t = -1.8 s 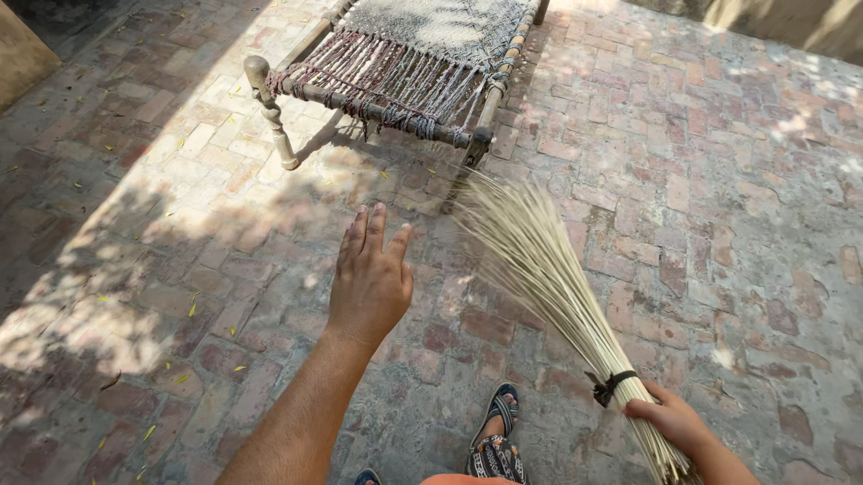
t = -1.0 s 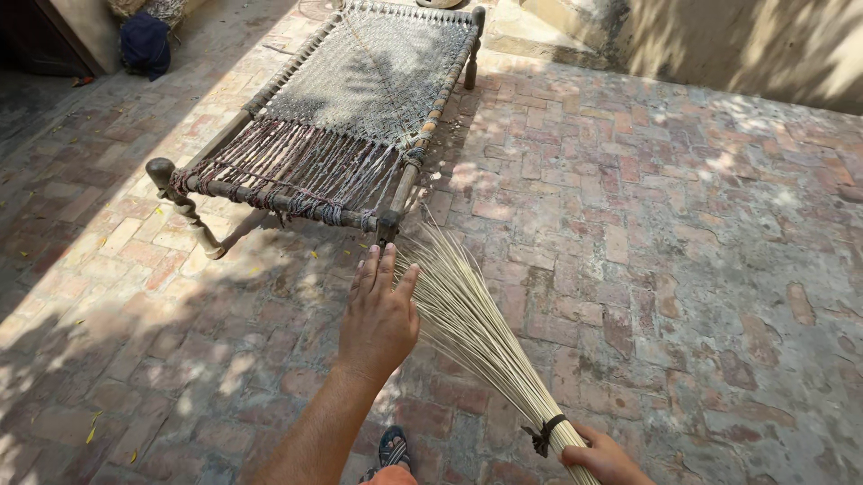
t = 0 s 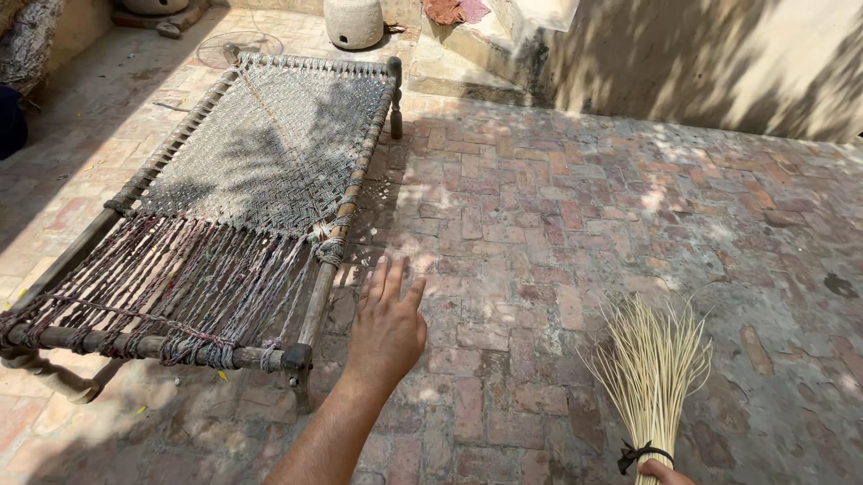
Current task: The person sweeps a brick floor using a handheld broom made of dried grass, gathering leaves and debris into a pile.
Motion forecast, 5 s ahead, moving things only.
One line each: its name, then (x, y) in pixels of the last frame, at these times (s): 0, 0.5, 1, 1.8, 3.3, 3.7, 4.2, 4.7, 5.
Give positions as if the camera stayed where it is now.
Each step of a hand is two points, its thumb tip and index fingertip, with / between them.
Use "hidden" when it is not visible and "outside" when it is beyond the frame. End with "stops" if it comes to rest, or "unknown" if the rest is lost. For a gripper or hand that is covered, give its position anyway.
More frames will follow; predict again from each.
dried grass hand broom: (649, 404) (513, 288) (512, 186) (503, 154) (473, 148) (475, 150) (487, 140) (505, 150) (515, 152)
woven rope cot with wooden frame: (243, 182) (243, 182) (243, 182) (243, 182) (228, 293) (228, 316) (230, 317) (250, 314) (285, 341)
left hand: (410, 311)/(415, 278) (422, 212)/(410, 191) (447, 155)/(437, 136) (413, 136)/(403, 118) (408, 283)/(380, 283) (423, 296)/(375, 295) (398, 322)/(381, 316) (424, 347)/(408, 338) (443, 374)/(429, 363)
right hand: (634, 472)/(629, 463) (549, 327)/(548, 331) (556, 224)/(553, 217) (517, 183)/(524, 184) (498, 179)/(507, 178) (504, 180)/(512, 180) (516, 168)/(523, 167) (523, 180)/(534, 180) (523, 172)/(536, 173)

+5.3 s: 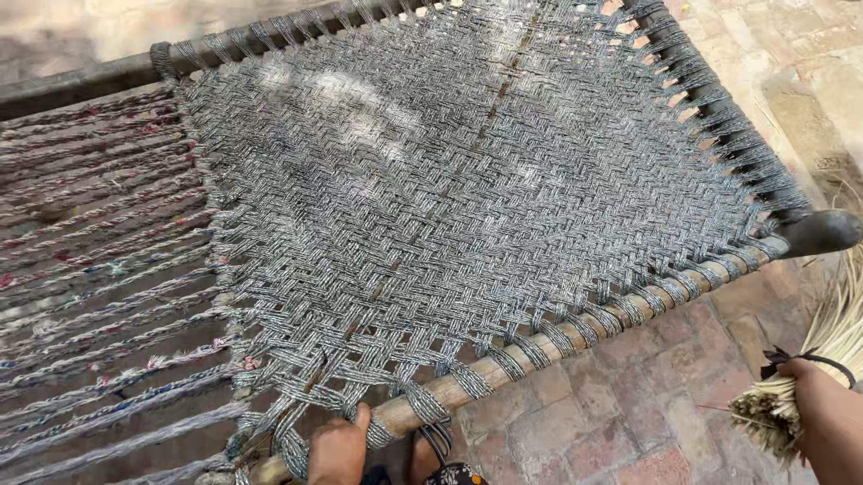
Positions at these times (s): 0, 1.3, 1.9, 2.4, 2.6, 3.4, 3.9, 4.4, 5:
dried grass hand broom: (825, 353) outside outside (568, 478) (563, 463) outside outside outside outside
woven rope cot with wooden frame: (344, 209) (211, 462) (244, 434) (273, 408) (263, 405) (219, 408) outside outside (172, 483)
left hand: (350, 432)/(359, 409) outside outside outside outside outside outside outside outside
right hand: (782, 360)/(809, 384) outside outside outside outside outside outside outside outside

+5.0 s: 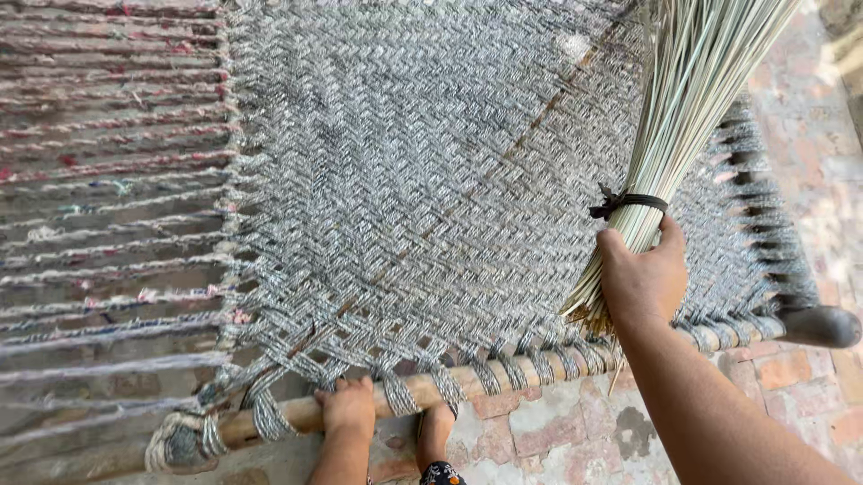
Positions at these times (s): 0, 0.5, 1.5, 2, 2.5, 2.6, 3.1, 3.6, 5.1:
dried grass hand broom: (663, 148) (658, 150) (831, 132) outside outside outside outside outside outside
woven rope cot with wooden frame: (344, 155) (359, 202) (311, 184) stops
left hand: (362, 398)/(361, 389) (382, 434)/(377, 398) (585, 155)/(586, 45) (636, 198)/(658, 69) (769, 339)/(839, 227) (819, 360)/outside outside outside outside
right hand: (611, 234)/(658, 219) (608, 237)/(658, 216) (760, 252)/(811, 217) (824, 336)/outside outside outside outside outside outside

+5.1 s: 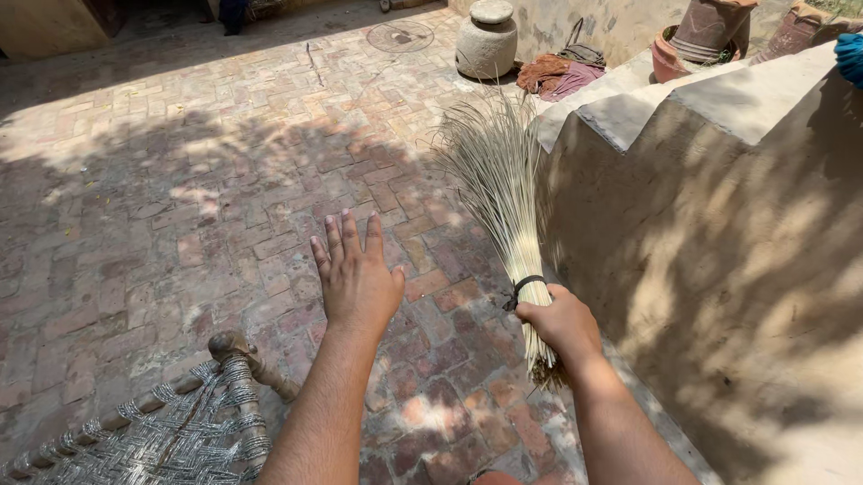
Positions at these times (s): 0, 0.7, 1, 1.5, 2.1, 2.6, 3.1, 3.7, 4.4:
dried grass hand broom: (512, 236) (507, 127) (494, 121) (482, 159) (422, 91) (406, 49) (454, 23) (474, 56) (509, 32)
left hand: (397, 268)/(366, 214) (435, 123)/(410, 81) (414, 92)/(393, 54) (391, 55)/(377, 18) (325, 47)/(305, 22) (326, 26)/(310, 5) outside outside outside
right hand: (522, 311)/(537, 295) (520, 170)/(528, 172) (497, 158)/(508, 162) (468, 174)/(468, 182) (410, 100)/(407, 107) (410, 58)/(416, 70) (460, 48)/(476, 48) (464, 78)/(478, 83) (504, 50)/(518, 56)

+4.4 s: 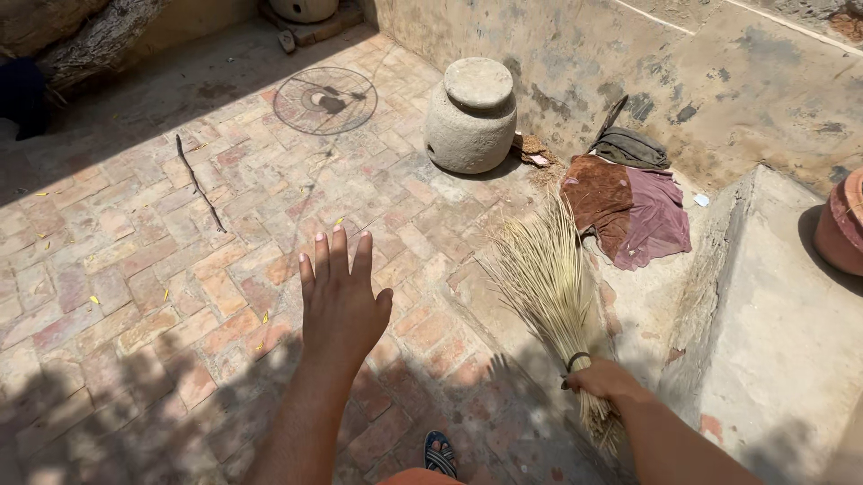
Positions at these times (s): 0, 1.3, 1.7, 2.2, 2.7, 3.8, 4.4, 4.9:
dried grass hand broom: (560, 317) (581, 96) (579, 89) (576, 111) (577, 97) (609, 89) (597, 99) (571, 125)
left hand: (388, 293)/(362, 235) (461, 112)/(449, 67) (473, 96)/(478, 59) (484, 62)/(499, 28) (506, 47)/(524, 16) (517, 60)/(533, 20) (515, 61)/(529, 20) (502, 66)/(516, 26)
right hand: (573, 386)/(589, 370) (604, 136)/(615, 122) (618, 109)/(627, 111) (608, 108)/(620, 108) (604, 105)/(619, 107) (640, 79)/(653, 91) (647, 78)/(656, 90) (585, 131)/(592, 138)

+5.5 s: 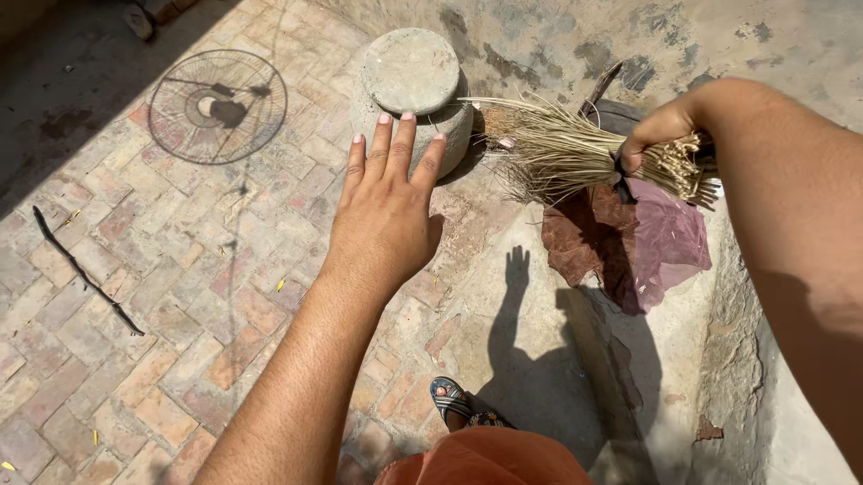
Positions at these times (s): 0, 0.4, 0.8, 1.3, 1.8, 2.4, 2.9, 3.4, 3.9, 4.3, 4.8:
dried grass hand broom: (587, 152) (516, 254) (568, 171) (516, 222) (497, 230) (523, 209) (444, 273) (389, 295) (385, 291) (389, 243) (381, 267)
right hand: (635, 177)/(647, 151) (582, 251)/(573, 253) (647, 172)/(669, 183) (598, 187)/(614, 198) (534, 272)/(541, 257) (627, 202)/(588, 190) (512, 299)/(483, 276) (499, 296)/(454, 269) (481, 305)/(443, 283) (485, 280)/(455, 246) (495, 304)/(466, 267)

